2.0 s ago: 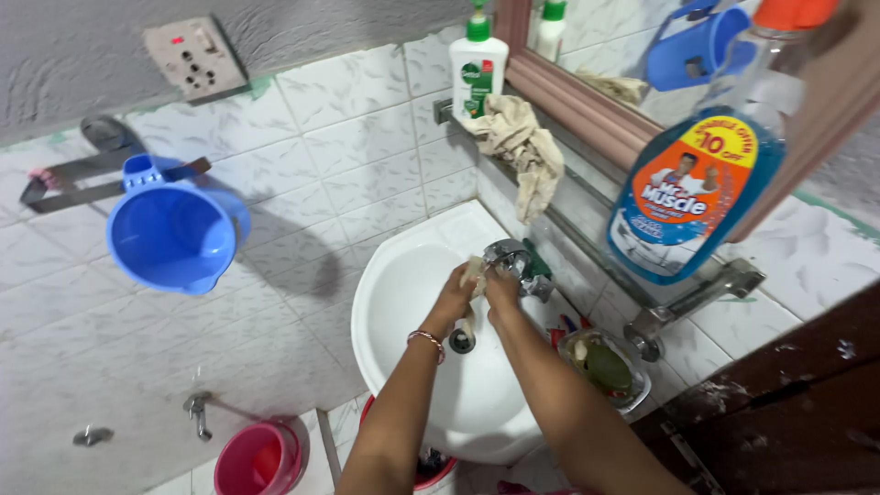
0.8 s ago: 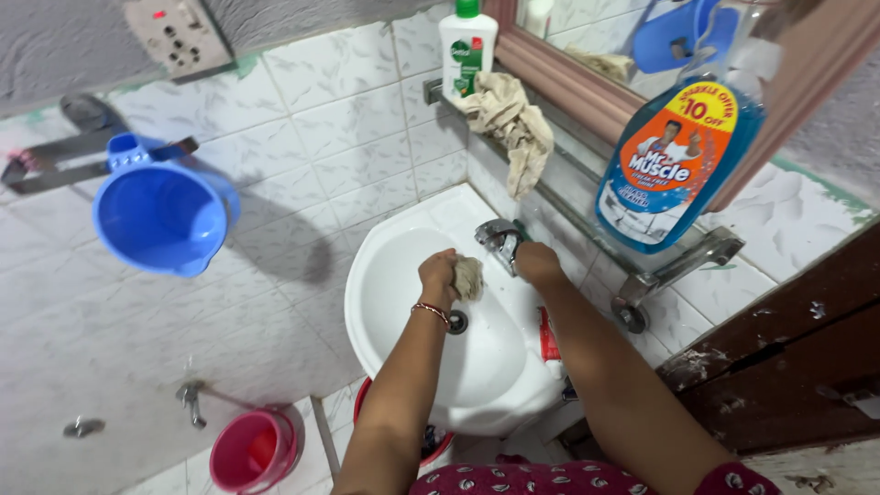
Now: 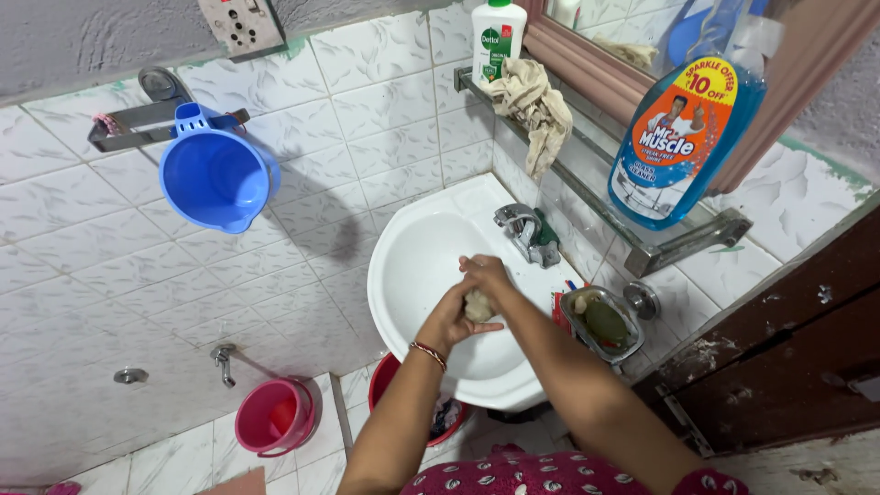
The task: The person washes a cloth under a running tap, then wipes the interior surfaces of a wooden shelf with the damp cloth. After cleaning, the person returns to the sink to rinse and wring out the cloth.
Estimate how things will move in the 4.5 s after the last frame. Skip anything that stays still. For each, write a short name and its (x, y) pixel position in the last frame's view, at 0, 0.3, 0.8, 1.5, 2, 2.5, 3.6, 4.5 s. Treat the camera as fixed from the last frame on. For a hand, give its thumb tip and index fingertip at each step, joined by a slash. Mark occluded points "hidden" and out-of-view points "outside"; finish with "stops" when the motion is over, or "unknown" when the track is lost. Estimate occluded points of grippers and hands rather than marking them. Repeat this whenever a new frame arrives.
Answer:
damp beige cleaning cloth: (477, 305) (463, 283) (483, 300) (453, 275) (472, 290) (449, 278) outside hidden
left hand: (477, 281)/(490, 288) (484, 301)/(480, 287) (488, 303)/(476, 303) (463, 299)/(459, 286) (468, 304)/(463, 302) (452, 287)/(446, 288) outside unknown
right hand: (459, 259)/(463, 270) (447, 283)/(441, 273) (469, 260)/(464, 272) (463, 284)/(446, 261) (482, 295)/(479, 286) (461, 307)/(465, 303) outside unknown

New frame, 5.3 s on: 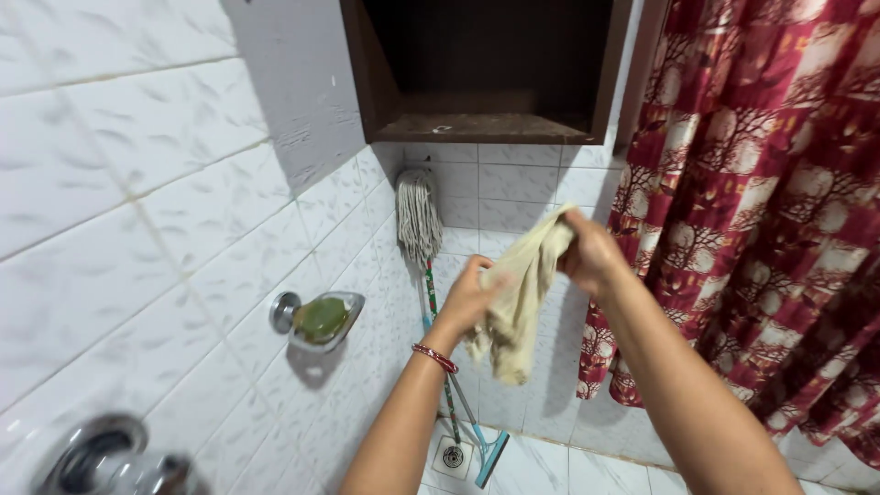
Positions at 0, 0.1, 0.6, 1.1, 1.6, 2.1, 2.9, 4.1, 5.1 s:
damp beige cleaning cloth: (521, 292) (533, 260) (523, 217) (541, 151) (600, 157) (596, 149) (578, 155) (482, 127) (457, 160)
left hand: (501, 280)/(493, 274) (506, 291)/(500, 277) (512, 222)/(512, 202) (511, 130)/(540, 113) (520, 131)/(512, 112) (561, 151)/(551, 139) (541, 111)/(532, 101) (471, 118)/(461, 90) (390, 133)/(381, 113)
right hand: (567, 206)/(542, 221) (581, 180)/(552, 191) (530, 110)/(513, 124) (567, 134)/(545, 129) (590, 146)/(618, 148) (599, 162)/(608, 170) (580, 131)/(591, 131) (465, 149)/(459, 148) (447, 147)/(449, 140)

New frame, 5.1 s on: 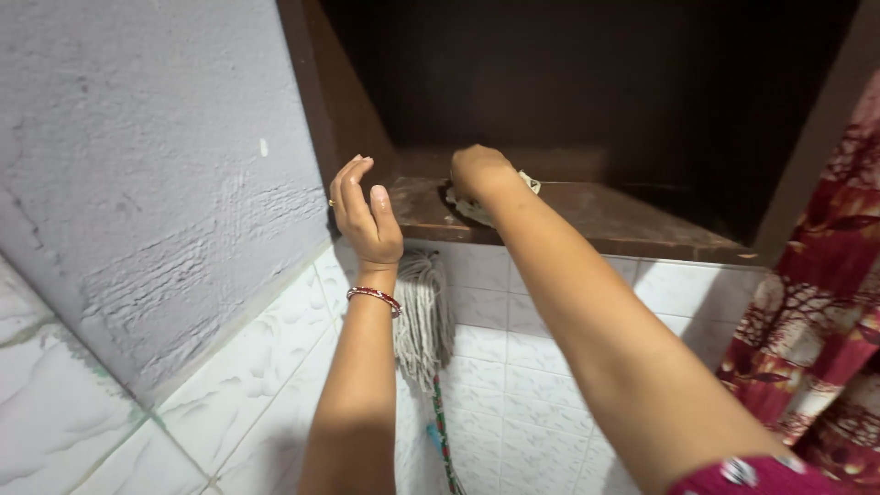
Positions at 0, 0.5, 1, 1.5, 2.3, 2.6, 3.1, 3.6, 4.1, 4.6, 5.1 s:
damp beige cleaning cloth: (474, 206) (423, 214) (498, 203) (515, 199) (477, 189) (416, 201) (383, 192) (320, 170) (428, 187) (425, 208) (521, 237)
left hand: (378, 187)/(370, 163) (353, 189)/(338, 156) (360, 196)/(343, 158) (372, 187)/(346, 147) (374, 198)/(348, 162) (399, 223)/(390, 201) (312, 205)/(310, 188) (252, 185)/(273, 188) (306, 200)/(324, 174) (320, 202)/(334, 172) (346, 213)/(359, 178)
right hand: (462, 192)/(464, 183) (417, 200)/(394, 195) (413, 208)/(417, 203) (430, 201)/(408, 200) (451, 184)/(462, 179) (410, 195)/(415, 205) (375, 183)/(370, 176) (334, 190)/(337, 185) (356, 208)/(353, 201) (454, 211)/(439, 207) (547, 237)/(535, 220)

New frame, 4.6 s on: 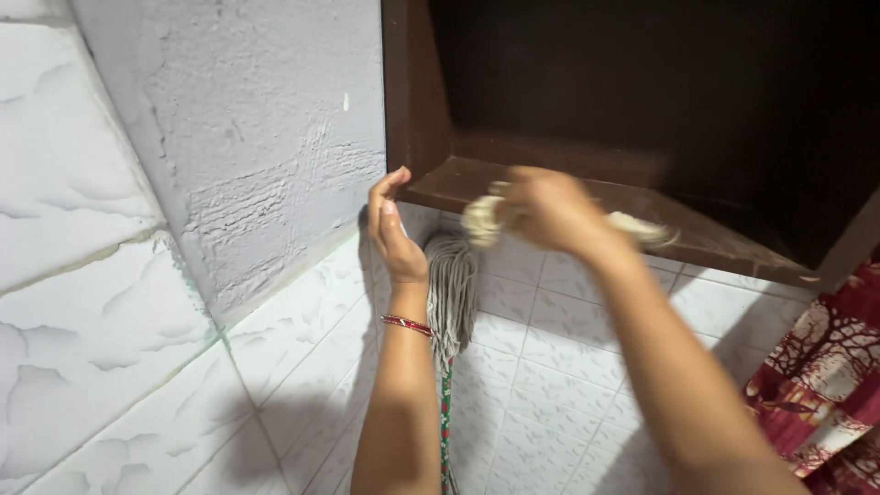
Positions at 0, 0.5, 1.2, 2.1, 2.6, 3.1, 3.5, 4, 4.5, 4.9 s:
damp beige cleaning cloth: (490, 219) (589, 259) (662, 264) (695, 244) (750, 248) outside outside outside outside (858, 233)
left hand: (387, 205)/(401, 174) (417, 221)/(431, 184) (487, 230)/(489, 200) (550, 237)/(565, 190) (721, 246)/(753, 201) (825, 256)/(853, 170) (861, 280)/(873, 161) outside (874, 155)/(857, 103) (785, 152)/(759, 104)
right hand: (520, 225)/(505, 220) (619, 263)/(607, 243) (684, 283)/(678, 261) (695, 266)/(693, 245) (726, 266)/(742, 257) outside unknown

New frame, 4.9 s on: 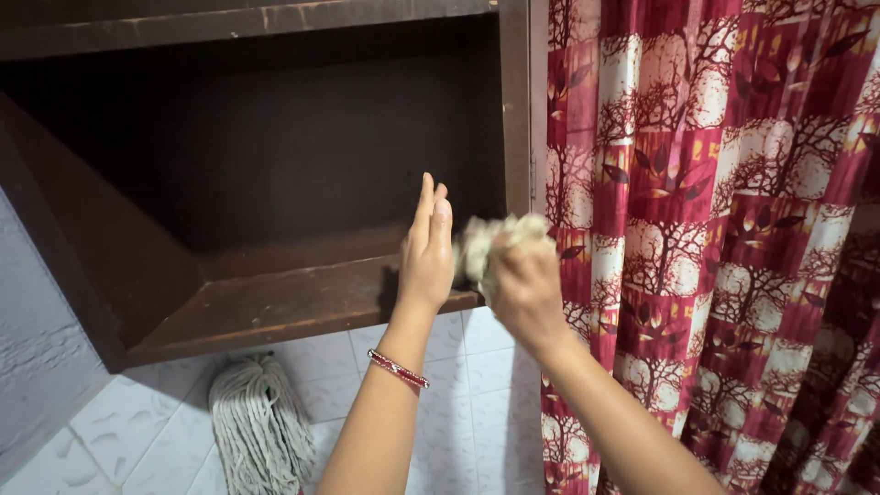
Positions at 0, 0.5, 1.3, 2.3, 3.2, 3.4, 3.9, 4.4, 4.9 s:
damp beige cleaning cloth: (495, 242) (501, 129) (500, 152) (561, 240) (505, 221) (494, 218) (543, 236) (546, 240) (534, 274)
left hand: (437, 201)/(424, 172) (427, 194)/(424, 167) (457, 209)/(448, 194) (443, 223)/(426, 198) (447, 222)/(434, 200) (447, 222)/(436, 201) (465, 221)/(455, 202) (461, 217)/(457, 200) (448, 217)/(446, 205)
right hand: (488, 244)/(490, 225) (471, 187)/(485, 182) (514, 207)/(519, 188) (507, 285)/(504, 273) (496, 253)/(506, 245) (489, 219)/(496, 206) (477, 263)/(486, 266) (521, 220)/(543, 211) (545, 270)/(550, 269)

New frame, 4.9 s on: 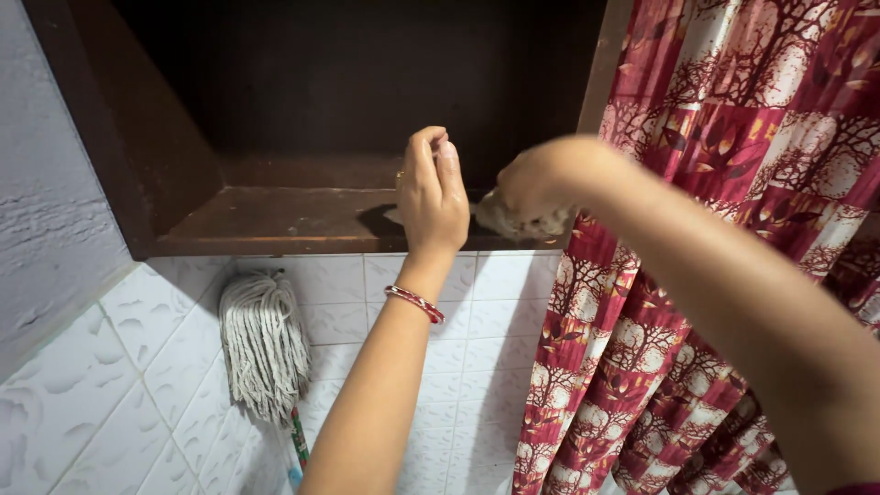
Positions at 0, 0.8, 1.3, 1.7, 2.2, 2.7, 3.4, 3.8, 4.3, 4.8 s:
damp beige cleaning cloth: (520, 217) (496, 198) (493, 200) (354, 185) (402, 168) (405, 173) (412, 130) (368, 200) (480, 88) (514, 101)
left hand: (447, 143)/(444, 130) (435, 148)/(421, 125) (328, 129)/(330, 123) (283, 138)/(284, 128) (296, 141)/(298, 135) (364, 169)/(356, 160) (329, 156)/(329, 155) (327, 166)/(330, 165) (429, 173)/(414, 141) (448, 179)/(436, 133)
right hand: (532, 213)/(535, 213) (496, 152)/(506, 142) (401, 178)/(406, 171) (367, 179)/(375, 185) (435, 156)/(412, 142) (420, 148)/(405, 138) (468, 59)/(453, 31) (370, 213)/(376, 206) (495, 96)/(505, 86) (520, 100)/(530, 85)

